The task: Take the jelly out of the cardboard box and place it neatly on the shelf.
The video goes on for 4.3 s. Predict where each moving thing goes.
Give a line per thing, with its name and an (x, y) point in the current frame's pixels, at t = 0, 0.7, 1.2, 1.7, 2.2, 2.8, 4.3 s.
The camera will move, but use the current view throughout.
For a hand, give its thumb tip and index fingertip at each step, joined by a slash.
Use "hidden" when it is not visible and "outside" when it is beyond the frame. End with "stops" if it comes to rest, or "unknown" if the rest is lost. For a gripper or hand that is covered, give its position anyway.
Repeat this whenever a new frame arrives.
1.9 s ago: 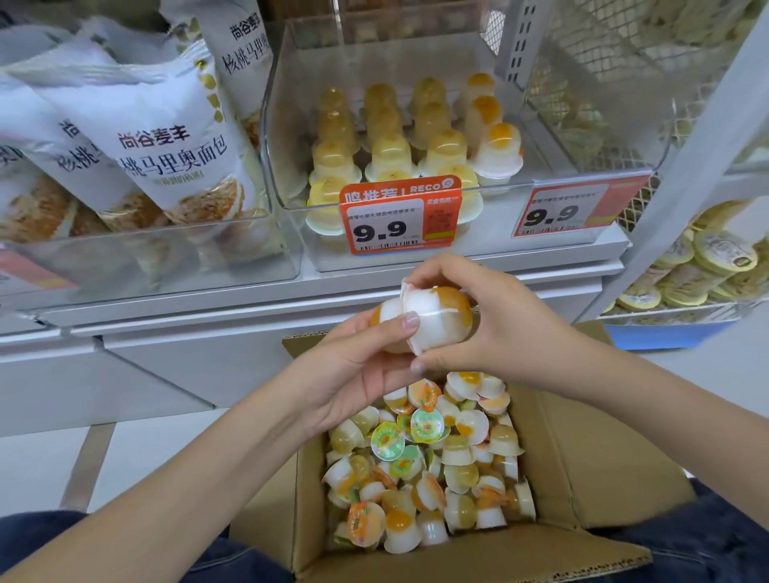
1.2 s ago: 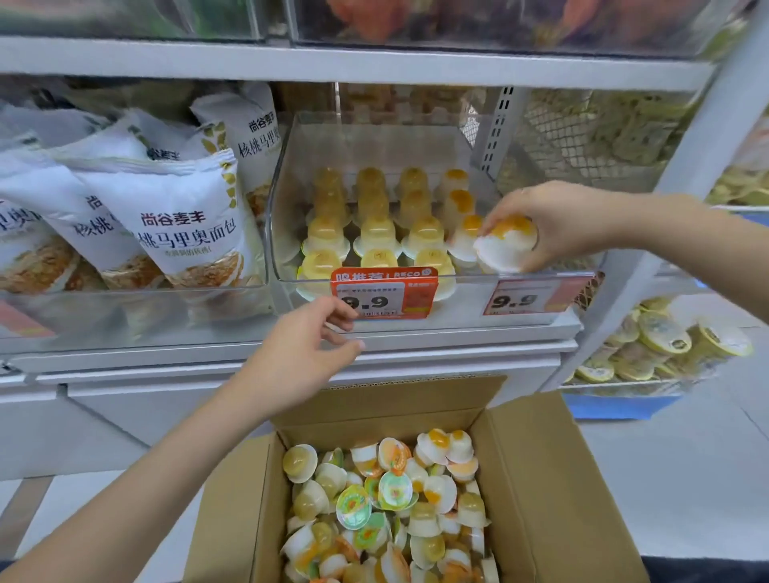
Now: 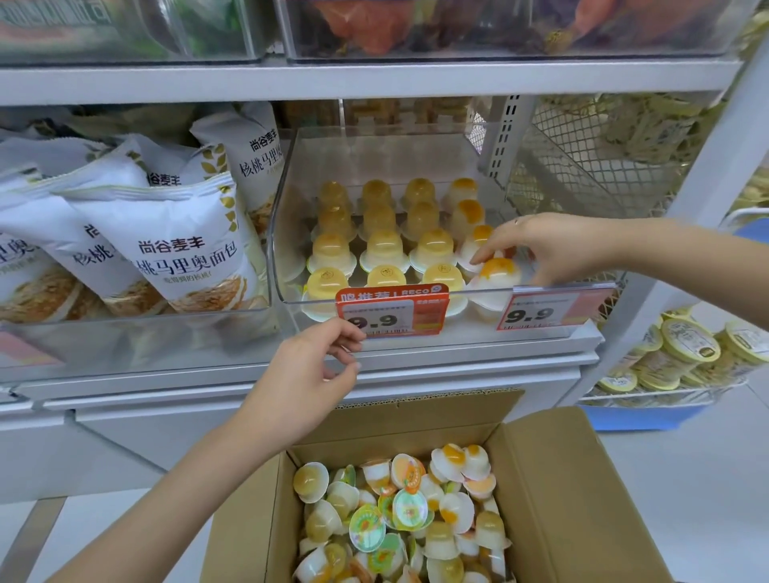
white and orange jelly cup: outside outside outside outside (396, 506) (430, 484) hidden
white and orange jelly cup: outside outside outside (408, 581) (445, 447) (459, 435) (499, 167)
left hand: (358, 360)/(370, 336) (340, 510)/(354, 488) outside outside (389, 432)/(419, 446) (443, 455)/(465, 402) (371, 322)/(368, 277)
right hand: (515, 286)/(469, 263) (478, 503)/(459, 463) outside/(394, 557) outside/(395, 539) (438, 423)/(443, 428) (441, 459)/(425, 382) (507, 199)/(492, 168)

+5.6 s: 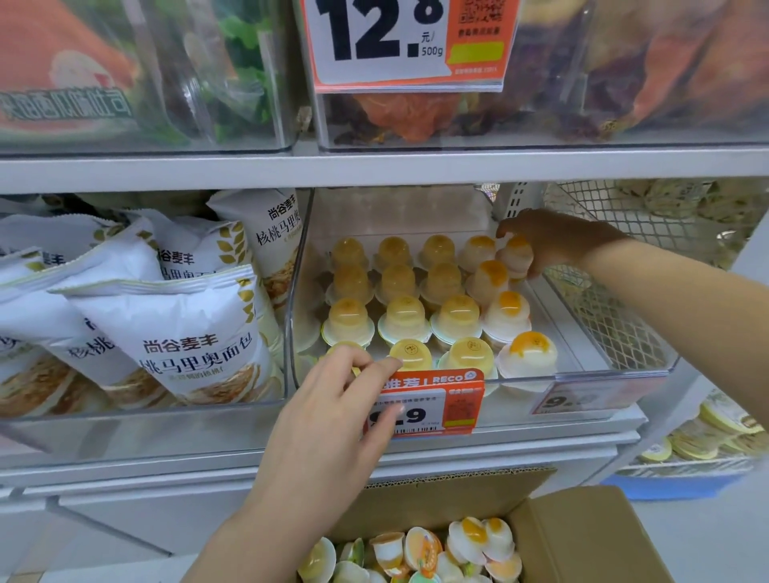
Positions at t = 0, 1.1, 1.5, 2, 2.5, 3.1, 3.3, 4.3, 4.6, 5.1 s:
white and orange jelly cup: outside outside outside outside outside outside outside (433, 580) outside (467, 567)
white and orange jelly cup: outside outside outside outside outside outside outside (493, 553) (501, 566) (524, 544)
left hand: (402, 407)/(398, 361) outside outside outside outside outside outside (466, 560)/(480, 520) outside/(508, 563) (493, 548)/(497, 518)
right hand: (517, 274)/(505, 245) outside outside outside outside outside outside outside/(444, 502) outside/(442, 516) outside/(467, 491)

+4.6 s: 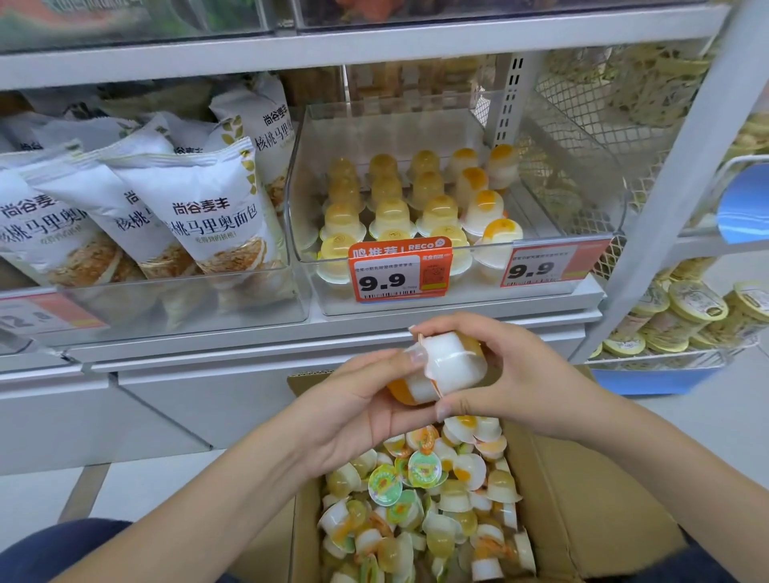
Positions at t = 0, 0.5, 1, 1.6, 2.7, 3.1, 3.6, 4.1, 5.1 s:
white and orange jelly cup: (412, 377) (426, 352) hidden hidden hidden hidden hidden hidden hidden
white and orange jelly cup: (455, 362) (472, 342) (533, 151) (509, 185) stops
white and orange jelly cup: hidden hidden hidden hidden (484, 560) (484, 560) (484, 560) (471, 531) (436, 451)
white and orange jelly cup: hidden hidden hidden hidden hidden hidden hidden (491, 541) (501, 450)
left hand: (445, 360)/(461, 359) (445, 339)/(458, 342) (378, 300)/(360, 289) (381, 300)/(353, 287) (396, 387)/(381, 372) (384, 509)/(381, 496) (397, 542)/(391, 525) outside/(472, 582) (434, 475)/(437, 433)
right hand: (426, 412)/(411, 331) (434, 388)/(430, 311) (510, 166)/(514, 141) (517, 206)/(503, 194) (547, 277)/(540, 237) (513, 496)/(487, 468) (504, 546)/(474, 516) (499, 540)/(479, 518) (489, 413)/(472, 429)

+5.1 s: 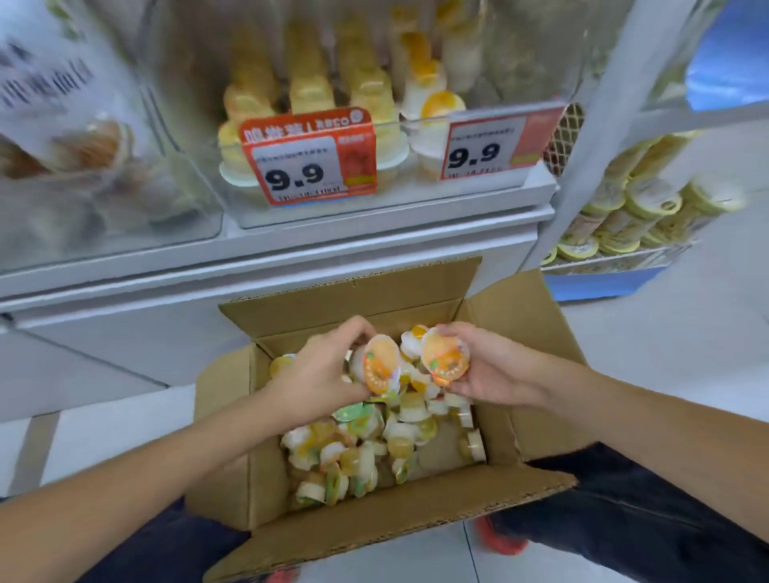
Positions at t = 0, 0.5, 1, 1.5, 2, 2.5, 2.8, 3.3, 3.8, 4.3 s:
white and orange jelly cup: (377, 364) (295, 246) (302, 270) (317, 279) outside hidden hidden hidden hidden hidden
white and orange jelly cup: (445, 357) (347, 217) (346, 246) (359, 261) outside (475, 83) (470, 93) (474, 79) stops
left hand: (376, 388)/(377, 346) (318, 269)/(318, 229) (314, 261)/(348, 237) (339, 277)/(369, 262) (277, 197)/(268, 186) (285, 220)/(270, 203) (287, 222)/(269, 203) (287, 231)/(267, 205) (315, 316)/(304, 298) (302, 426)/(307, 409)
right hand: (434, 322)/(417, 340) (326, 235)/(323, 180) (322, 294)/(302, 212) (342, 327)/(307, 227) (457, 23)/outside (476, 116)/(452, 76) (472, 128)/(448, 87) (483, 113)/(455, 53) (467, 249)/(442, 187) (449, 403)/(423, 366)

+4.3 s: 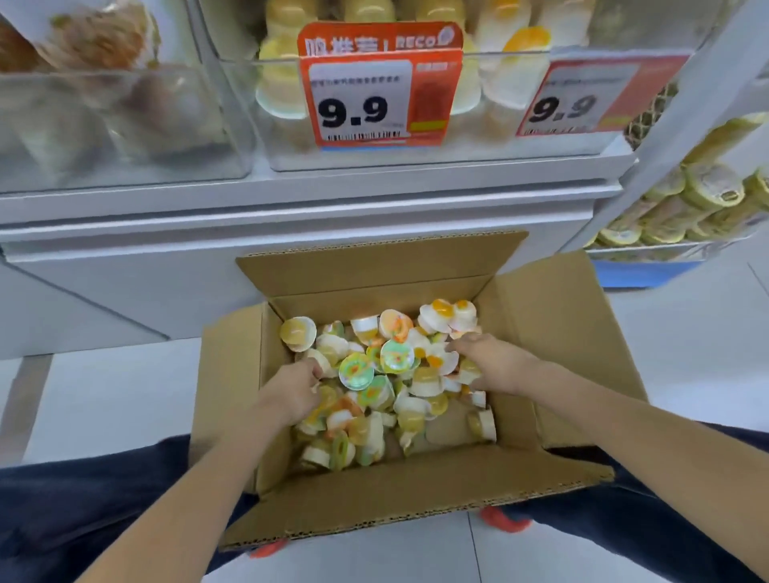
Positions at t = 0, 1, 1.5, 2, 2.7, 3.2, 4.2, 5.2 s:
white and orange jelly cup: (394, 326) (403, 321) (399, 321) (419, 271) (474, 210) (456, 209) outside hidden
white and orange jelly cup: (436, 316) (438, 316) (447, 318) (463, 268) (489, 171) (485, 203) outside (607, 45)
left hand: (315, 393)/(320, 376) (397, 332)/(389, 305) (406, 334)/(384, 309) (431, 298)/(412, 241) (483, 196)/(499, 200) (493, 228)/(508, 212) (368, 168)/(352, 134) (361, 191)/(350, 135)
right hand: (470, 383)/(445, 343) (431, 318)/(439, 313) (456, 313)/(445, 317) (472, 253)/(447, 250) (471, 219)/(436, 142) (465, 276)/(430, 165) (622, 24)/outside (616, 38)/outside

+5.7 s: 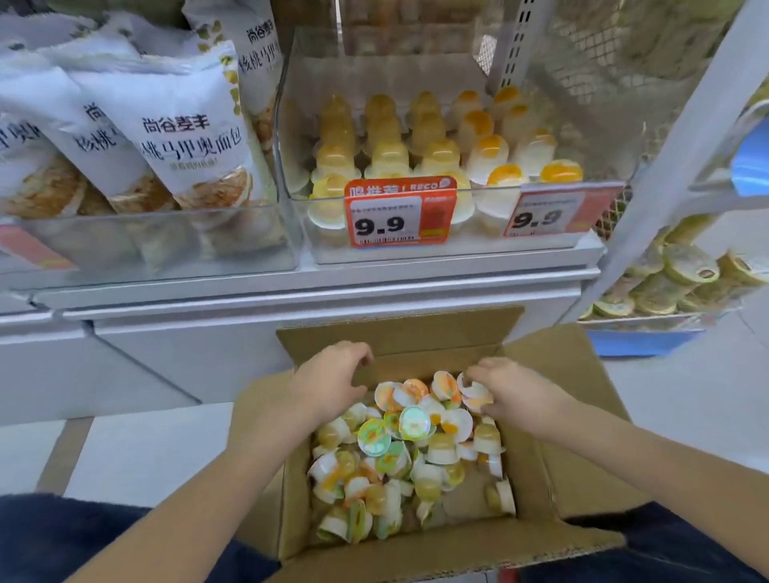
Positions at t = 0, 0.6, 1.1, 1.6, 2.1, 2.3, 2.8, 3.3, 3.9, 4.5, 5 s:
yellow jelly cup with green lid: (375, 436) (380, 439) (384, 425) (399, 367) (420, 312) (416, 306) (402, 303) (374, 81) hidden hidden hidden
yellow jelly cup with green lid: (415, 422) (409, 419) (420, 414) (442, 338) (456, 284) (452, 278) (449, 288) (409, 55) (345, 88) (321, 71) hidden
left hand: (366, 386)/(370, 363) (347, 485)/(372, 422) (386, 444)/(385, 405) (403, 398)/(405, 346) (416, 294)/(446, 288) (419, 282)/(448, 285) (439, 309)/(448, 294) (357, 244)/(347, 231) (358, 236)/(354, 225) (359, 323)/(351, 307) (327, 455)/(338, 437)
right hand: (476, 408)/(463, 382) (430, 438)/(398, 395) (403, 431)/(414, 412) (432, 346)/(424, 339) (435, 289)/(442, 248) (425, 273)/(412, 247) (418, 343)/(403, 258) (378, 89)/(408, 46) (357, 128)/(354, 103) (413, 221)/(407, 168) (417, 474)/(408, 436)

